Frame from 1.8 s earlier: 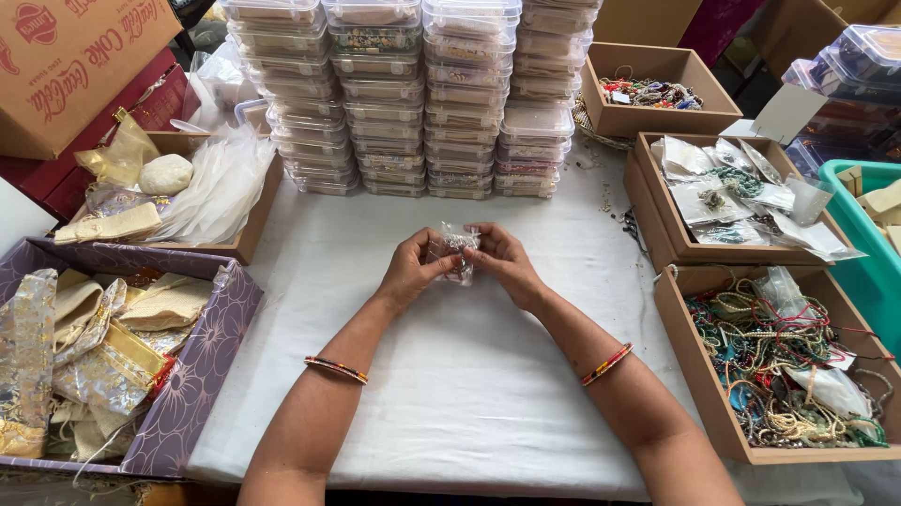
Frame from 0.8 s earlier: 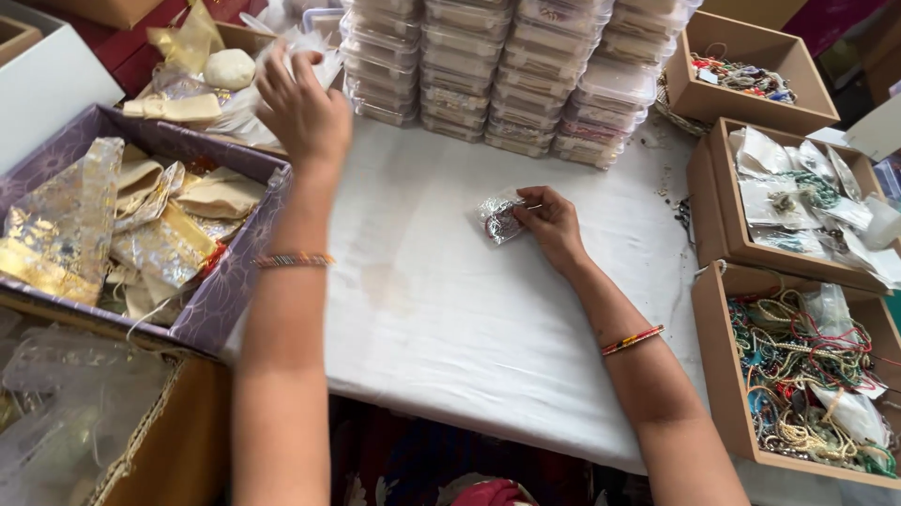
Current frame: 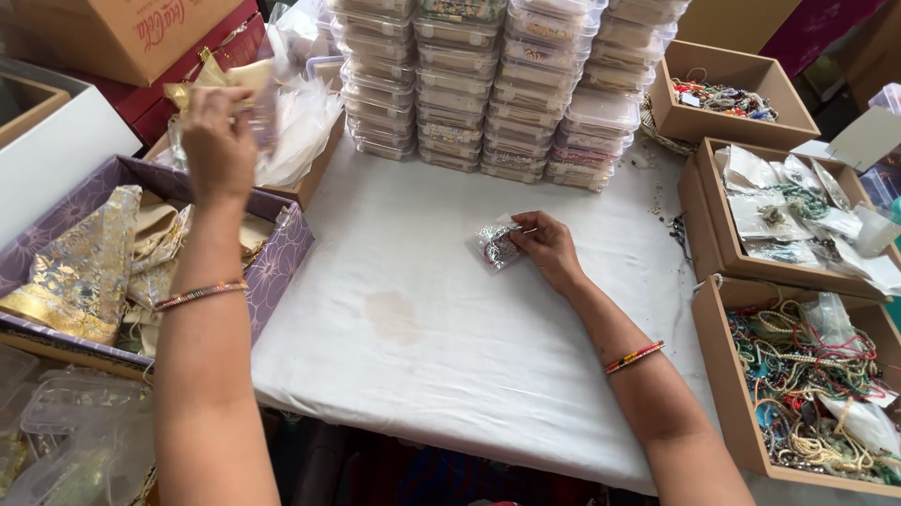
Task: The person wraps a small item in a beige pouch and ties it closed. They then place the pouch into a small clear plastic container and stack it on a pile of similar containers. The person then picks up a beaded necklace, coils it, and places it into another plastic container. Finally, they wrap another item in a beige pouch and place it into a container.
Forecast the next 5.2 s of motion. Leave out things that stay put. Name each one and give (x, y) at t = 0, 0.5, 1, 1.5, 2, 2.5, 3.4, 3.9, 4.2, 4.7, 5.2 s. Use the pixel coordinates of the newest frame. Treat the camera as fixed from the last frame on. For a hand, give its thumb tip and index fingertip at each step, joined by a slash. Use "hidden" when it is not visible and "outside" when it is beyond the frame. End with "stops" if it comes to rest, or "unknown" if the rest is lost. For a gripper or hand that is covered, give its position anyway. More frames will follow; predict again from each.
small clear jewelry packet: (497, 243) (495, 247) (547, 208) (524, 229) (512, 239) (511, 233) (518, 234) (517, 234) (516, 235) (502, 235) (503, 232)
beige drawstring pouch: (239, 84) (162, 70) (490, 172) (489, 197) (496, 197) (504, 197) (511, 198) stops
purple and gold organza bag: (253, 122) (60, 85) (188, 138) stops
left hand: (238, 106)/(244, 94) (221, 112)/(169, 87) (466, 189)/(449, 153) (485, 222)/(484, 216) (485, 216)/(488, 203) (483, 220)/(486, 202) (490, 227)/(493, 216) (494, 230)/(494, 221) (494, 233)/(492, 223) (491, 234)/(494, 209) (494, 229)/(493, 211)
right hand: (513, 235)/(513, 221) (509, 237)/(509, 223) (568, 206)/(575, 203) (542, 223)/(548, 216) (528, 234)/(536, 229) (528, 229)/(536, 229) (534, 231)/(542, 231) (532, 232)/(540, 232) (525, 240)/(532, 226) (517, 250)/(513, 239) (507, 248)/(502, 229)

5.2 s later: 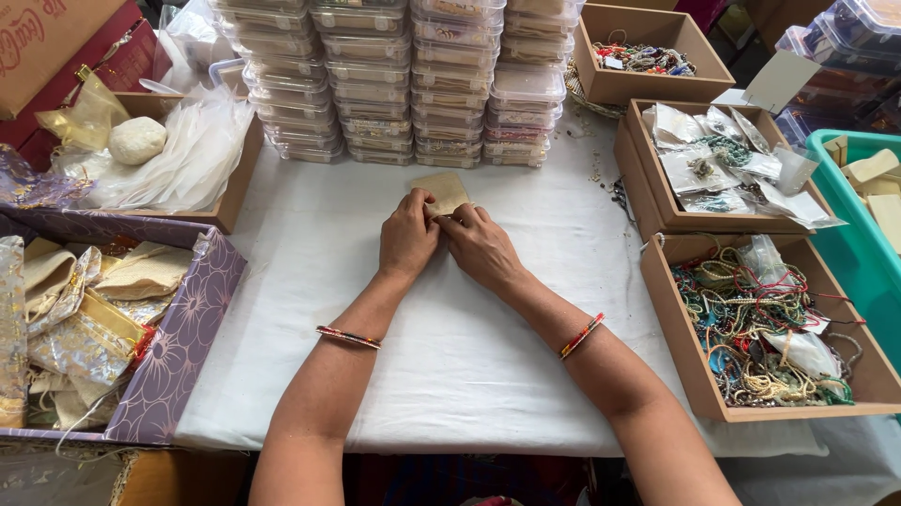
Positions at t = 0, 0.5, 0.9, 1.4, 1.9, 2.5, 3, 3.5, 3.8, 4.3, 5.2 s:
left hand: (432, 220)/(427, 201) (428, 219)/(429, 200) (437, 218)/(427, 190) (438, 219)/(412, 189) (436, 222)/(417, 185) (434, 227)/(421, 186) (438, 227)/(427, 188) (445, 232)/(423, 189) (450, 233)/(440, 199) (438, 224)/(433, 221) (431, 225)/(424, 216)
right hand: (447, 237)/(438, 219) (452, 240)/(441, 221) (450, 222)/(447, 213) (448, 227)/(446, 219) (449, 226)/(443, 214) (453, 232)/(453, 194) (453, 225)/(448, 216) (454, 221)/(452, 211) (461, 219)/(453, 195) (463, 220)/(460, 215) (479, 229)/(471, 209)

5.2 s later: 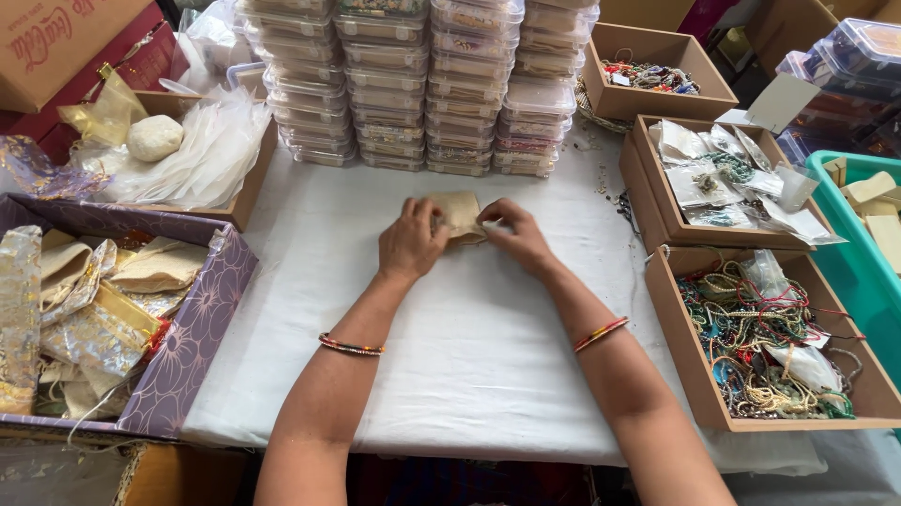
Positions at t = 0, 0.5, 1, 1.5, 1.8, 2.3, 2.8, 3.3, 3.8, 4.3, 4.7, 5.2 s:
left hand: (441, 230)/(434, 221) (428, 226)/(428, 223) (438, 233)/(433, 233) (441, 223)/(449, 216) (448, 233)/(454, 220) (450, 229)/(455, 214) (451, 228)/(458, 216) (449, 232)/(454, 224) (457, 231)/(450, 225) (454, 231)/(451, 219) (459, 240)/(451, 232) (457, 226)/(448, 229)
right hand: (488, 236)/(481, 216) (478, 236)/(487, 222) (471, 229)/(456, 225) (461, 232)/(464, 227) (471, 249)/(458, 237) (461, 247)/(457, 225) (460, 238)/(461, 226) (467, 232)/(468, 225) (470, 231)/(470, 228) (466, 234)/(471, 221) (464, 238)/(472, 215) (475, 216)/(474, 199)

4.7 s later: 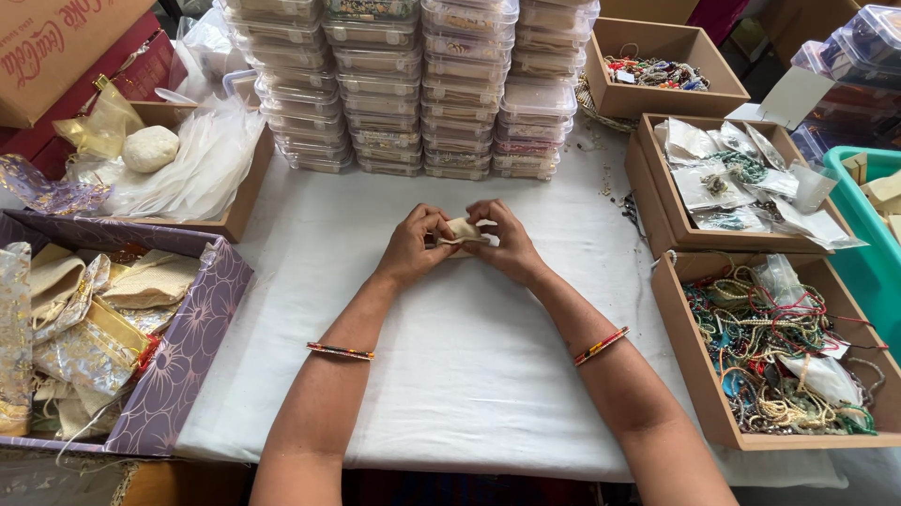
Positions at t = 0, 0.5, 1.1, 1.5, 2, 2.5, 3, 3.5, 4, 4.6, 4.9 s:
left hand: (458, 247)/(450, 238) (455, 233)/(446, 235) (449, 223)/(442, 222) (459, 245)/(462, 229) (466, 236)/(461, 231) (462, 228)/(450, 213) (450, 221)/(436, 197) (465, 227)/(459, 206) (463, 227)/(454, 207) (465, 227)/(459, 223) (460, 220)/(459, 212)
right hand: (463, 244)/(470, 222) (474, 223)/(473, 205) (459, 245)/(465, 229) (462, 244)/(464, 238) (471, 231)/(473, 219) (469, 236)/(470, 208) (456, 264)/(463, 220) (472, 230)/(466, 222) (476, 225)/(468, 223) (470, 233)/(472, 225) (474, 222)/(471, 214)

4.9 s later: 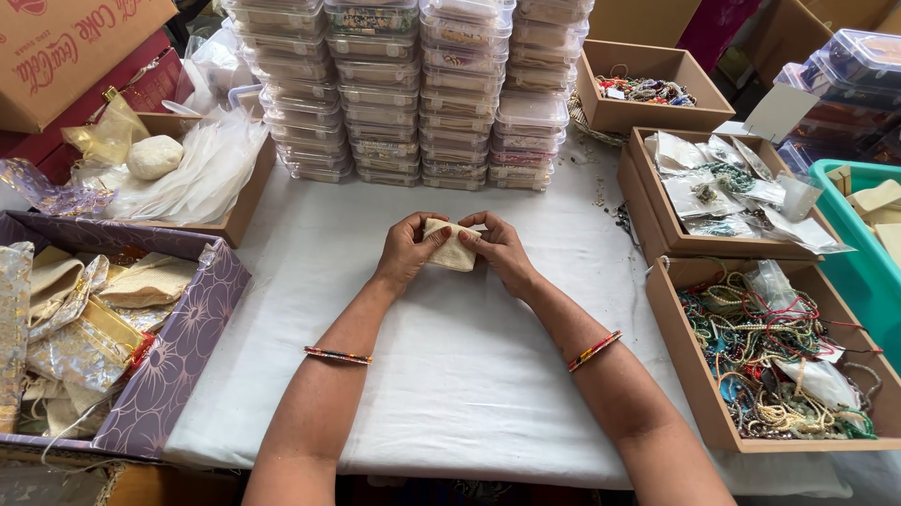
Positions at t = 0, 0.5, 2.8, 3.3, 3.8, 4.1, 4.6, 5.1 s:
beige drawstring pouch: (452, 245) (455, 239) (445, 239) (445, 243) (445, 243) (466, 225) (495, 211) (499, 204)
clear plastic container with red sticker: hidden hidden hidden hidden hidden (214, 362) (405, 305) (428, 309)
right hand: (462, 233)/(460, 225) (467, 243)/(457, 233) (447, 250)/(450, 235) (447, 254)/(450, 236) (447, 252)/(452, 234) (462, 236)/(474, 223) (491, 219)/(506, 209) (496, 213)/(511, 206)

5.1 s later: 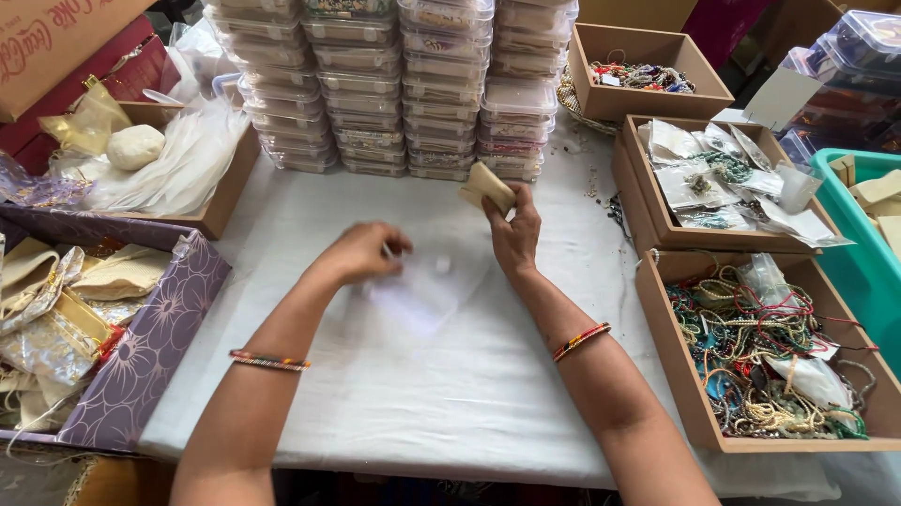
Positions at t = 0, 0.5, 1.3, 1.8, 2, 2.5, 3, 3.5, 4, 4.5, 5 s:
beige drawstring pouch: (487, 188) (435, 236) (430, 242) (432, 247) (432, 247) (432, 246) (544, 115) (524, 71) hidden hidden hidden
clear plastic container with red sticker: (412, 295) (427, 244) (429, 242) (431, 247) (431, 247) (431, 246) (542, 116) (522, 71) (535, 77) hidden hidden
left hand: (397, 273)/(406, 248) (410, 228)/(407, 221) (421, 256)/(411, 208) (427, 271)/(420, 242) (421, 282)/(419, 249) (421, 281)/(423, 241) (423, 236)/(420, 222) (426, 234)/(421, 234) (426, 240)/(427, 236) (422, 241)/(415, 238) (422, 241)/(410, 230)
right hand: (484, 197)/(500, 190) (445, 236)/(448, 223) (443, 241)/(472, 177) (466, 215)/(461, 239) (451, 239)/(453, 245) (446, 277)/(447, 245) (544, 152)/(565, 114) (536, 97)/(533, 66) (548, 120)/(563, 57) (776, 300)/(770, 259) (764, 346)/(747, 338)

